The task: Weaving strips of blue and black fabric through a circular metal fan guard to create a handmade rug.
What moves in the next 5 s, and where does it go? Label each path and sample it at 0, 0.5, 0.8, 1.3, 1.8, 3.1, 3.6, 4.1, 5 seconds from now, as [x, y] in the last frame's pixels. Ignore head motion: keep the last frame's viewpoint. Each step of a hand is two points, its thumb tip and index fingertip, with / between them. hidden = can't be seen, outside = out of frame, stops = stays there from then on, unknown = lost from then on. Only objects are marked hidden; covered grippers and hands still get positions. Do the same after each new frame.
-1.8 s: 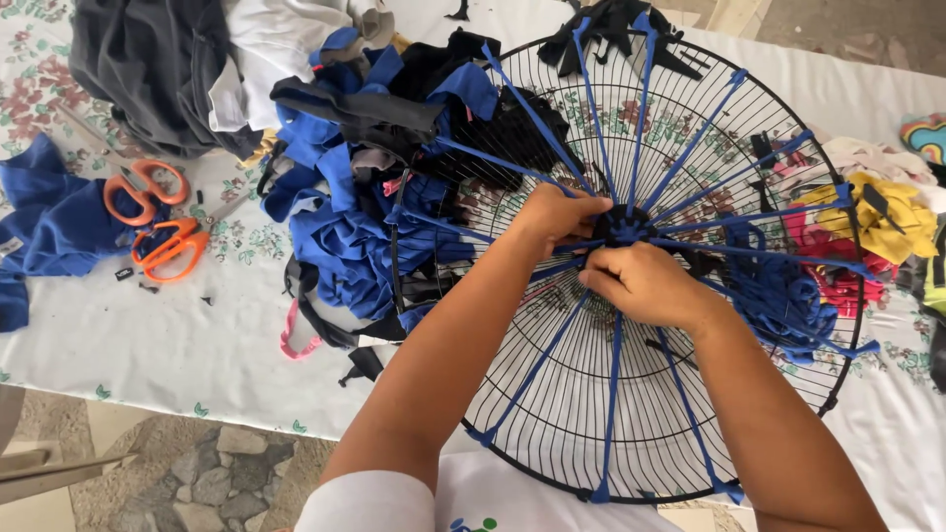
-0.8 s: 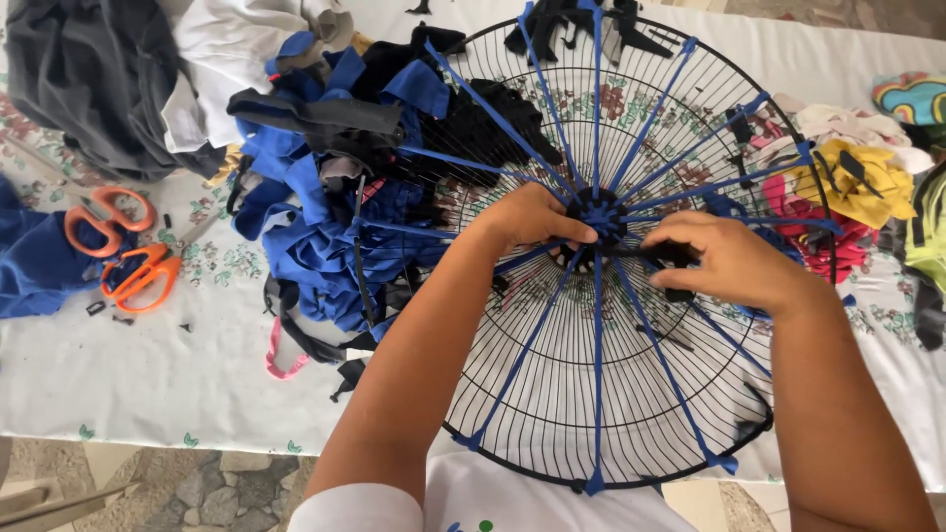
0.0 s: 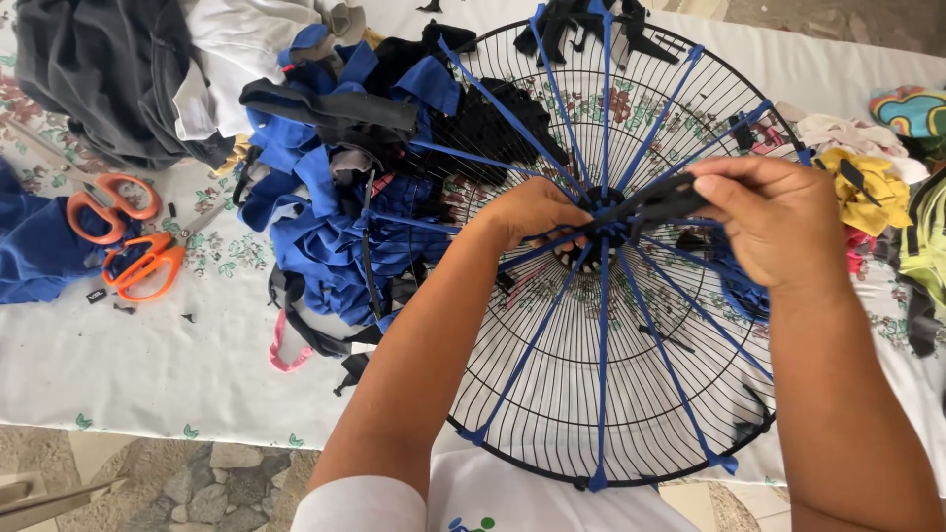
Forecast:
long black fabric strip: [659, 201] [567, 244] [573, 239] [569, 246] [577, 255] [611, 269] [683, 230] [747, 239] [686, 217]
right hand: [707, 183]/[705, 171] [566, 296]/[552, 278] [570, 288]/[566, 285] [573, 276]/[560, 264] [568, 286]/[560, 270] [602, 277]/[593, 245] [757, 218]/[737, 213] [853, 176]/[838, 161] [599, 276]/[613, 285]

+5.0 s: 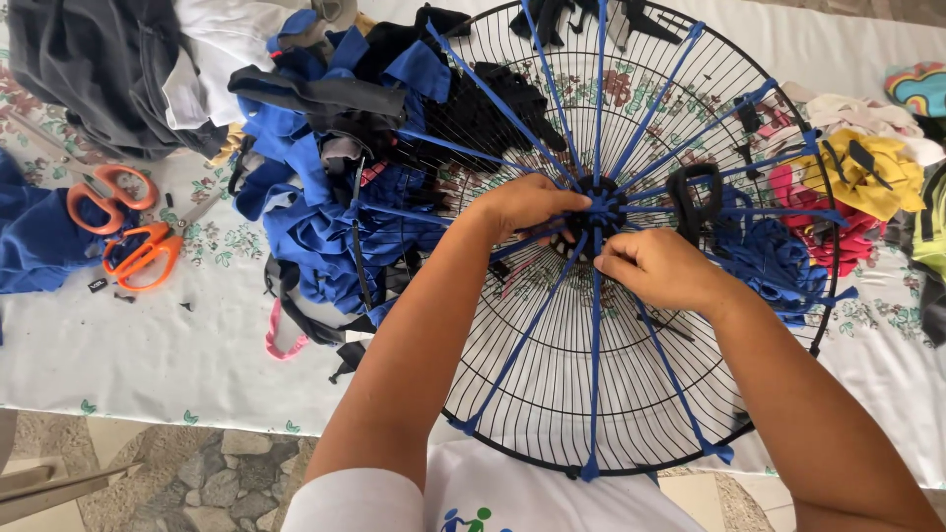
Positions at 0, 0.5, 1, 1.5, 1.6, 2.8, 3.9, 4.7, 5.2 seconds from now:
long black fabric strip: [689, 204] [692, 190] [694, 210] [688, 188] [691, 181] [680, 200] [677, 192] [689, 193] [676, 199]
left hand: [586, 206]/[575, 226] [585, 224]/[578, 226] [582, 201]/[572, 212] [559, 184]/[543, 189] [560, 186]/[545, 188] [555, 227]/[567, 215] [580, 237]/[586, 240] [596, 223]/[595, 230] [608, 235]/[600, 242]
right hand: [599, 266]/[613, 275] [645, 252]/[643, 239] [657, 246]/[662, 182] [674, 218]/[678, 152] [686, 208]/[680, 159] [593, 236]/[597, 235] [607, 252]/[611, 254] [686, 212]/[683, 160] [690, 221]/[681, 213]

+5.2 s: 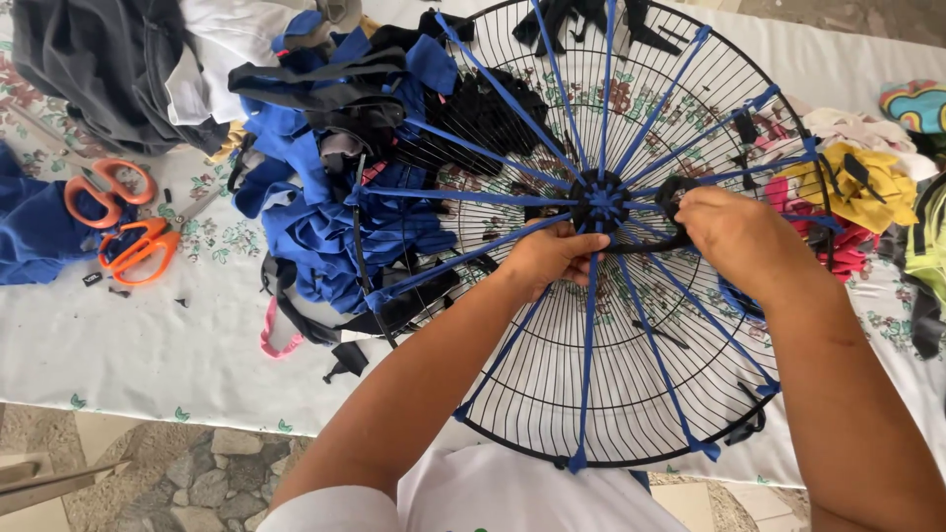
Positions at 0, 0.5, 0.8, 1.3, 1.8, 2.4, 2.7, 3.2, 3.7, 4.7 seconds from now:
long black fabric strip: [674, 204] [678, 233] [649, 228] [599, 283] [604, 272] [641, 273] [675, 206] [666, 160] [680, 159] [679, 161]
left hand: [606, 239]/[598, 246] [604, 252]/[596, 255] [604, 248]/[597, 258] [596, 246]/[597, 245] [600, 250]/[595, 251] [599, 249]/[600, 248] [597, 249]/[593, 253] [603, 233]/[587, 252] [599, 243]/[603, 254] [587, 214]/[605, 231]
right hand: [687, 226]/[679, 218] [687, 225]/[677, 207] [669, 225]/[670, 207] [607, 281]/[602, 265] [620, 277]/[618, 265] [639, 286]/[618, 247] [737, 139]/[740, 136] [627, 239]/[629, 222] [664, 209]/[671, 205] [650, 233]/[656, 230]

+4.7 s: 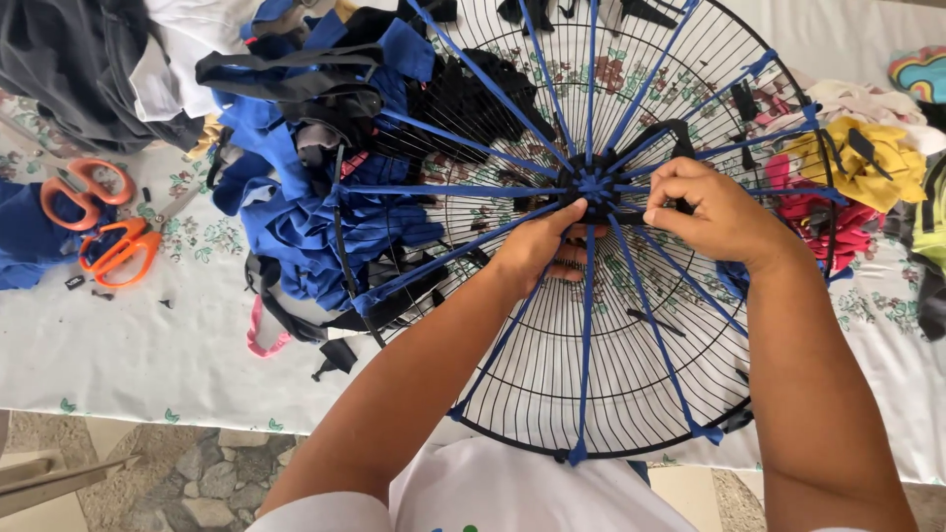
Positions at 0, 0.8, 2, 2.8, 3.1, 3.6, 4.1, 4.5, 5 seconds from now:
long black fabric strip: [676, 143] [667, 143] [747, 190] [650, 261] [655, 259] [656, 208] [605, 132] [587, 120] [598, 129]
left hand: [581, 202]/[600, 219] [588, 211]/[594, 223] [604, 201]/[610, 221] [614, 218]/[616, 228] [615, 220]/[615, 230] [614, 219]/[613, 230] [612, 224]/[610, 231] [612, 223]/[616, 228] [626, 230]/[626, 226]
right hand: [647, 221]/[653, 217] [673, 160]/[681, 148] [860, 143]/[841, 134] [647, 237]/[647, 225] [658, 225]/[666, 211] [676, 123]/[672, 114] unknown

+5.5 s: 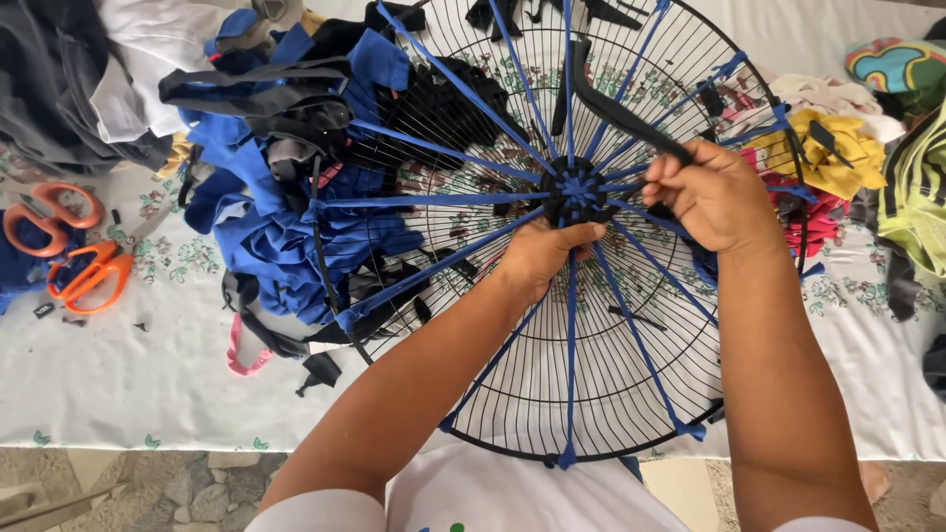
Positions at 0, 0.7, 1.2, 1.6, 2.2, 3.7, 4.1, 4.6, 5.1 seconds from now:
long black fabric strip: [633, 124] [623, 96] [632, 120] [623, 126] [628, 126] [713, 126] [655, 165] [668, 146] [659, 164]
left hand: [599, 229]/[599, 220] [593, 214]/[602, 221] [588, 201]/[602, 201] [588, 213]/[597, 213] [589, 203]/[601, 226] [713, 103]/[719, 91] [632, 152]/[637, 123] [652, 129]/[650, 119] [650, 143]/[645, 142]
right hand: [667, 172]/[666, 167] [643, 148]/[624, 94] [620, 196]/[628, 194] [617, 175]/[614, 174] [612, 176]/[618, 170] [632, 183]/[641, 168] [633, 182]/[635, 161] [631, 172]/[644, 136] [634, 184]/[633, 164]

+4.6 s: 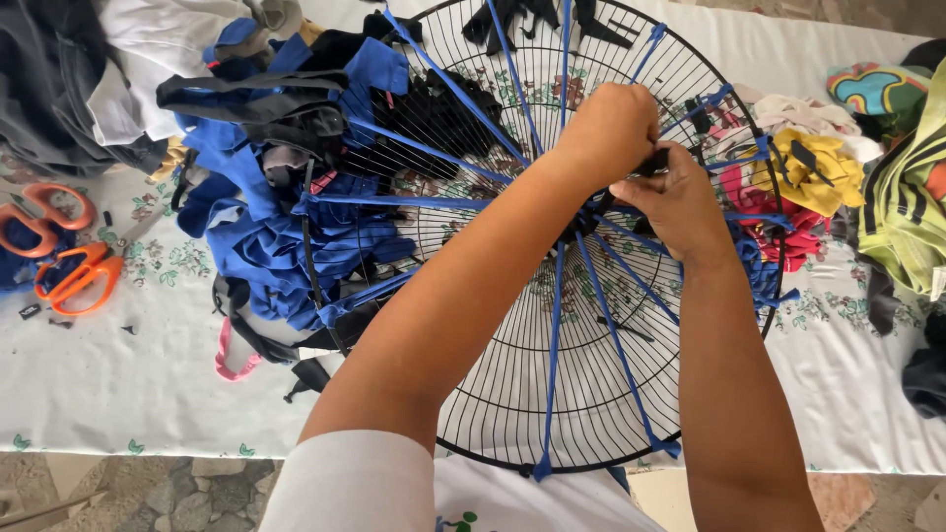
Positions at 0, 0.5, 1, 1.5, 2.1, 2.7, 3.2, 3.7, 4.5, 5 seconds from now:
long black fabric strip: [653, 161] [644, 179] [646, 183] [639, 186] [640, 163] [634, 113] [622, 159] [615, 137] [602, 176] [597, 179]
left hand: [638, 144]/[637, 134] [637, 158]/[632, 157] [609, 191]/[608, 182] [617, 185]/[621, 181] [628, 182]/[652, 150] [624, 105]/[618, 98] [603, 159]/[602, 139] [588, 108]/[588, 46] [584, 139]/[584, 132] [560, 159]/[561, 160]
right hand: [617, 186]/[630, 151] [620, 197]/[619, 178] [620, 204]/[618, 182] [616, 199]/[617, 193] [624, 182]/[638, 149] [625, 188]/[643, 140] [621, 189]/[638, 143] [621, 192]/[638, 156] [621, 194]/[616, 166] [613, 195]/[611, 155]

